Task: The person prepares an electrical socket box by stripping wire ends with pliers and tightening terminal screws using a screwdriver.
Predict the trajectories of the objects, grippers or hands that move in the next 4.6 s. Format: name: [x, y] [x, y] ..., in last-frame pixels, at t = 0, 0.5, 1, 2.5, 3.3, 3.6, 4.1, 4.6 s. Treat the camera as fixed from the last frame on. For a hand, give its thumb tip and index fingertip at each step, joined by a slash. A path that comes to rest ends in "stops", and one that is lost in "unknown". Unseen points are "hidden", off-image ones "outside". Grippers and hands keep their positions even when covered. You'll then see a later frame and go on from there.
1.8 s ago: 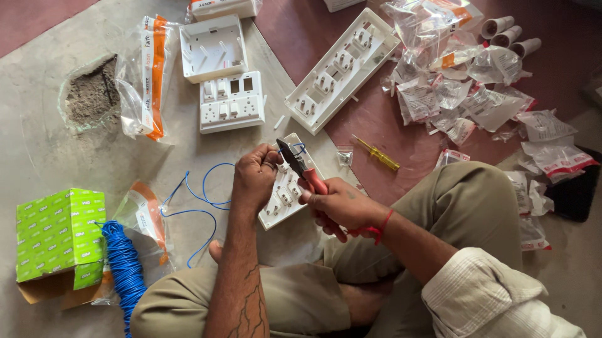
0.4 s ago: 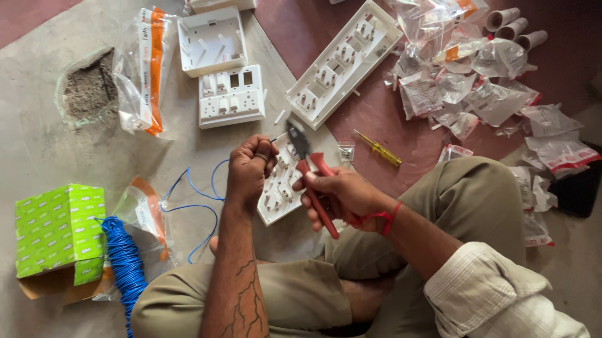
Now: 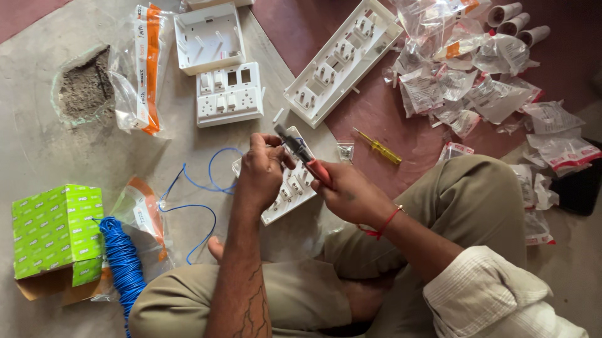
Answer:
red-handled pliers: [312, 164] [312, 163] [318, 155] [343, 144] [319, 159] [321, 160] [325, 164] [334, 146]
left hand: [279, 146]/[277, 144] [282, 148]/[286, 154] [310, 151]/[282, 162] [297, 148]/[295, 141] [290, 148]/[291, 151] [291, 147]/[293, 147] [306, 157]/[294, 161] [307, 149]/[289, 164]
right hand: [316, 186]/[317, 184] [318, 179]/[327, 169] [324, 173]/[330, 177] [337, 152]/[330, 158] [328, 174]/[326, 167] [323, 175]/[341, 172] [327, 179]/[346, 188] [336, 160]/[333, 152]

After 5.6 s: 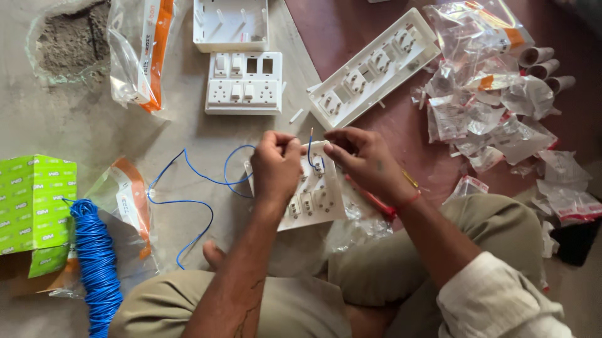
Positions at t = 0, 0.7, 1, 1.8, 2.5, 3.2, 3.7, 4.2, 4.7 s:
loose blue wire: [212, 180] [212, 167] [211, 165] [207, 160] [206, 161] [207, 160] [207, 156] stops
left hand: [295, 141]/[293, 143] [313, 149]/[317, 154] [313, 150]/[320, 155] [312, 163]/[314, 161] [308, 157]/[310, 155] [298, 154]/[297, 148] [301, 152]/[300, 150] [299, 154]/[300, 151] [303, 149]/[305, 146]
right hand: [327, 149]/[326, 137] [325, 157]/[318, 145] [330, 157]/[317, 145] [332, 162]/[327, 171] [323, 163]/[318, 159] [312, 157]/[311, 163] [316, 156]/[318, 150] [313, 161]/[316, 150] [320, 153]/[323, 151]

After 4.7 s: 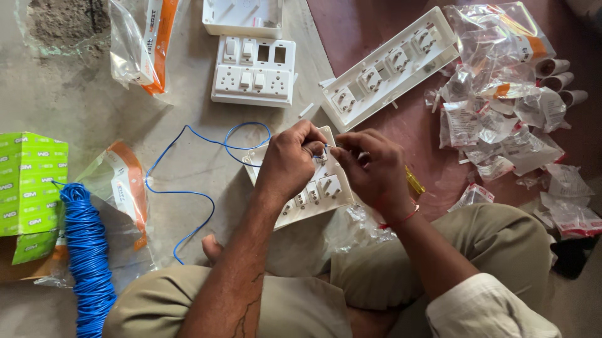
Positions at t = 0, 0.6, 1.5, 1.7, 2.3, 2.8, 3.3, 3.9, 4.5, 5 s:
yellow screwdriver: [412, 179] [412, 179] [383, 149] [325, 206] [249, 231] [227, 248] [215, 245] [235, 232] [251, 221] [295, 205]
white socket box with exposed terminals: [303, 180] [304, 184] [285, 192] [286, 191] [286, 191] [286, 190] [289, 190] stops
loose blue wire: [213, 142] [209, 147] [192, 147] [192, 143] [196, 138] stops
left hand: [317, 146]/[319, 142] [296, 165]/[280, 140] [289, 147]/[287, 137] [272, 150]/[277, 123] [287, 148]/[296, 145] [288, 151]/[296, 148] [292, 145]/[295, 143] [293, 157]/[300, 151] [293, 155]/[301, 152] [286, 154]/[291, 146]
right hand: [335, 151]/[337, 149] [336, 173]/[345, 178] [391, 140]/[398, 139] [336, 174]/[336, 164] [310, 180]/[313, 163] [308, 182]/[306, 169] [301, 175]/[292, 170] [299, 158]/[323, 156] [305, 165]/[294, 165] [309, 173]/[321, 156]

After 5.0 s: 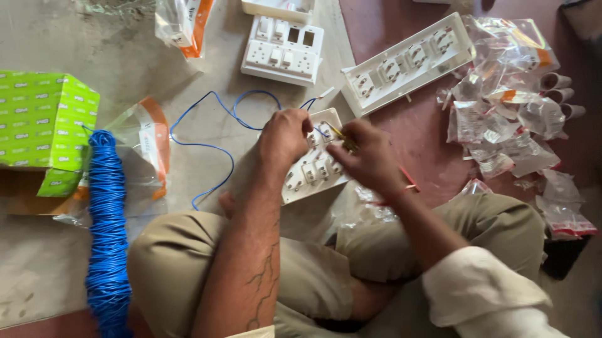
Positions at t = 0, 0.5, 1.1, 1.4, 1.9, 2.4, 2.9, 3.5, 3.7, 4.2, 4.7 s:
yellow screwdriver: [342, 137] [318, 137] [321, 135] [321, 135] [321, 137] [323, 138] [321, 138] [328, 141] [355, 126] [344, 119] [365, 119]
loose blue wire: [225, 108] [226, 110] [226, 110] [225, 110] [226, 109] [225, 109] [226, 110] [229, 111] [230, 104] [250, 75] [251, 64]
left hand: [302, 136]/[309, 129] [307, 142]/[308, 132] [312, 144]/[308, 131] [307, 144]/[309, 131] [307, 141]/[308, 130] [309, 144]/[308, 132] [306, 140]/[308, 131] [306, 117]/[309, 108] [307, 117]/[313, 111] [326, 126]/[327, 114] [326, 117]/[334, 115]
right hand: [327, 149]/[339, 136] [319, 146]/[323, 143] [315, 146]/[322, 142] [318, 146]/[321, 137] [317, 145]/[325, 143] [317, 145]/[324, 140] [319, 147]/[323, 139] [320, 144]/[324, 138] [344, 115]/[354, 107] [350, 125]/[350, 118] [345, 128]/[344, 123]

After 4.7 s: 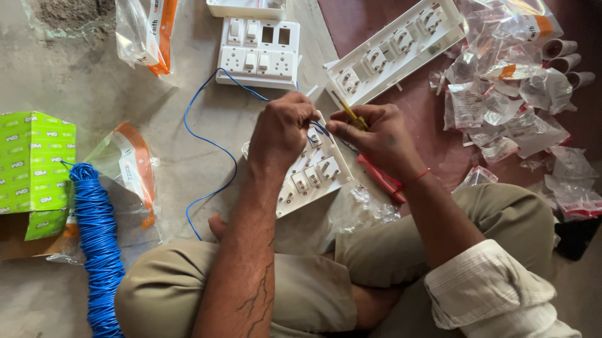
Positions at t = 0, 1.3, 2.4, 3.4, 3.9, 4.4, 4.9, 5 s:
yellow screwdriver: [352, 114] [325, 120] [305, 136] [316, 126] [319, 122] [319, 122] [337, 143] [336, 143]
white socket box with exposed terminals: [303, 167] [303, 167] [303, 167] [303, 167] [302, 159] [301, 158] stops
loose blue wire: [219, 69] [223, 68] [235, 70] [238, 68] [241, 69] [243, 69] [237, 67] [235, 66]
left hand: [309, 116]/[317, 113] [287, 147]/[297, 136] [290, 146]/[292, 132] [292, 142]/[290, 132] [309, 150]/[304, 151] [309, 148]/[307, 155] [306, 143]/[301, 143] [305, 142]/[302, 141]
right hand: [330, 126]/[330, 119] [311, 133]/[313, 129] [308, 137]/[308, 133] [308, 137]/[311, 127] [310, 136]/[315, 126] [310, 139]/[315, 131] [330, 146]/[329, 130] [327, 151]/[336, 134]

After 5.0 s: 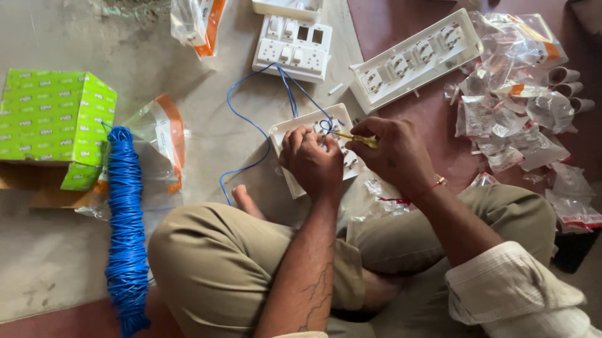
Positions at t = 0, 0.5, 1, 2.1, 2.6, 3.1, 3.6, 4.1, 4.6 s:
yellow screwdriver: [357, 139] [338, 136] [332, 135] hidden hidden hidden hidden hidden hidden
left hand: [325, 139]/[321, 139] [329, 137]/[320, 136] [331, 137]/[322, 133] [334, 137]/[330, 137] [336, 137]/[332, 141] [339, 137]/[334, 142] [342, 136]/[337, 142] [340, 138]/[337, 141] [335, 137]/[334, 142]
right hand: [350, 145]/[357, 132] [332, 145]/[334, 133] [328, 141]/[335, 133] [344, 129]/[352, 125] [346, 133]/[342, 117] [340, 130]/[345, 128] [356, 134]/[364, 136] [355, 140]/[367, 136] [354, 135]/[357, 130]

